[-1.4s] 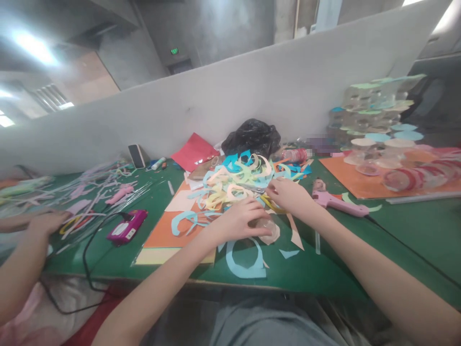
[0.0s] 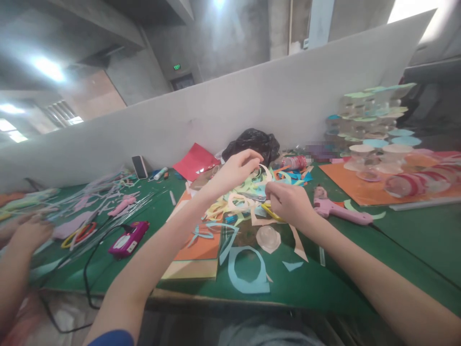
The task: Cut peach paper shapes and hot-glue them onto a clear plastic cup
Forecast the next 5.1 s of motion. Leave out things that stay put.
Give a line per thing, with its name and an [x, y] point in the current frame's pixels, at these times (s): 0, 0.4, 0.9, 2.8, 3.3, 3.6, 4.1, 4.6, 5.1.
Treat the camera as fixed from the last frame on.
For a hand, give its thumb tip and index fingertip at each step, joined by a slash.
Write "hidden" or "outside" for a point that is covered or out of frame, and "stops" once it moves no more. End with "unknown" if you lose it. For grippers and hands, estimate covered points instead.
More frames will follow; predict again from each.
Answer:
yellow and red scissors: [265, 204] hidden hidden [277, 205] stops
pink hot glue gun: [336, 210] [336, 210] [336, 210] [336, 210] [333, 208] [329, 216] [321, 233] [316, 235] [316, 234]
clear plastic cup: hidden hidden hidden [214, 184] [249, 231] [249, 232] [241, 230] [242, 235] [242, 235]
left hand: [258, 160]/[262, 162] [277, 164]/[276, 164] [277, 160]/[275, 160] [220, 180]/[216, 188] [261, 242]/[264, 223] [264, 243]/[265, 227] [242, 218]/[246, 210] [245, 221]/[248, 216] [248, 224]/[248, 228]
right hand: [274, 194]/[269, 200] [263, 202]/[260, 207] [264, 202]/[262, 207] [346, 203]/[336, 194] [335, 216]/[335, 205] unknown

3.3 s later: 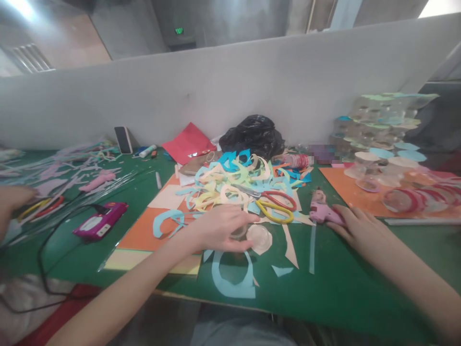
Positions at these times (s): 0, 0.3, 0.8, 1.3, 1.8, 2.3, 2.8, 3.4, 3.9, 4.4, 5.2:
pink hot glue gun: [326, 213] [323, 221] [315, 240] [310, 241] [310, 240] [310, 238] [311, 239] [310, 240] [310, 239] [312, 239] [316, 239]
left hand: [251, 243]/[257, 223] [254, 245]/[257, 227] [233, 215]/[239, 206] [236, 218]/[240, 212] [239, 222]/[237, 225] stops

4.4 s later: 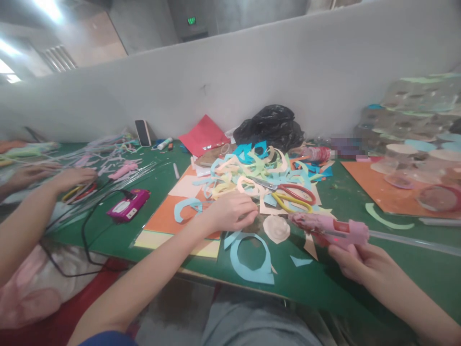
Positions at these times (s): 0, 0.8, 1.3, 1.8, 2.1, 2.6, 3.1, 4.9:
pink hot glue gun: [333, 232] [337, 232] [336, 232] [335, 233] [338, 231] [344, 230] [345, 237] [333, 199]
left hand: [256, 212]/[253, 216] [255, 214]/[253, 217] [256, 212]/[253, 217] [256, 213]/[253, 216] [256, 213]/[253, 216] [255, 213]/[253, 217] [255, 213]/[253, 216] [282, 203]/[281, 194]

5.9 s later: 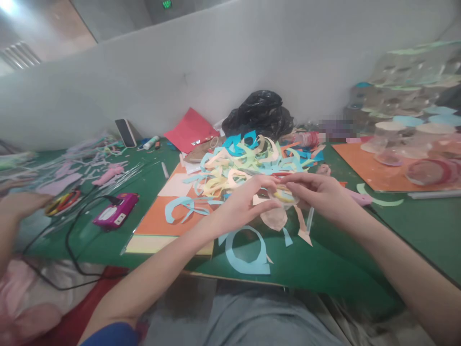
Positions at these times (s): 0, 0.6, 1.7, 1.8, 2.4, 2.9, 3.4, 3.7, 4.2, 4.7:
left hand: [278, 207]/[277, 193] [266, 209]/[269, 206] [258, 207]/[268, 206] [258, 207]/[267, 206] [267, 218]/[270, 209] [279, 226]/[273, 198] [278, 225]/[266, 213] stops
right hand: [284, 184]/[278, 186] [279, 187]/[275, 190] [278, 189]/[273, 191] [278, 190]/[273, 191] [279, 192]/[275, 192] [280, 192]/[275, 191] [281, 194]/[274, 191] stops

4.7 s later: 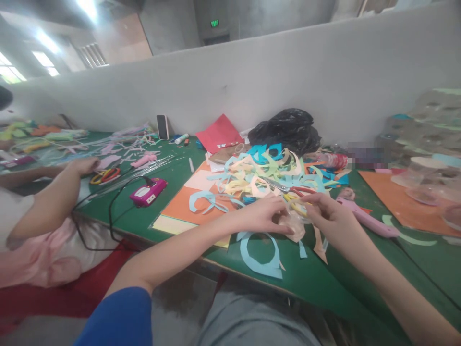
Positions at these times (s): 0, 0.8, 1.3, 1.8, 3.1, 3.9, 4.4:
pink hot glue gun: [363, 215] [363, 215] [363, 215] [363, 215] [363, 215] [363, 215] [348, 208]
left hand: [296, 236]/[284, 223] [301, 239]/[294, 225] [302, 239]/[299, 225] [302, 239]/[295, 227] [298, 237]/[289, 226] [297, 236]/[281, 222] [297, 235]/[280, 220]
right hand: [302, 208]/[300, 205] [306, 207]/[301, 204] [308, 208]/[302, 206] [308, 208]/[302, 206] [294, 215]/[295, 201] [348, 194]/[348, 187] [352, 213]/[354, 207]

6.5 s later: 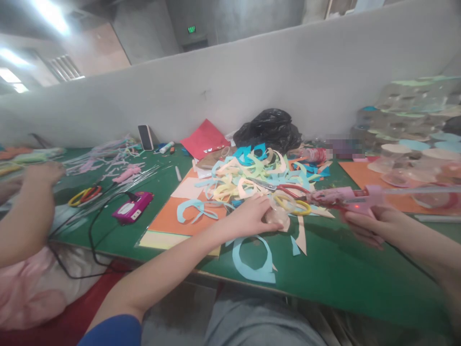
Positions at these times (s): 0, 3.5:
pink hot glue gun: [352, 200] [332, 197]
right hand: [340, 213]/[368, 236] [322, 210]/[348, 235]

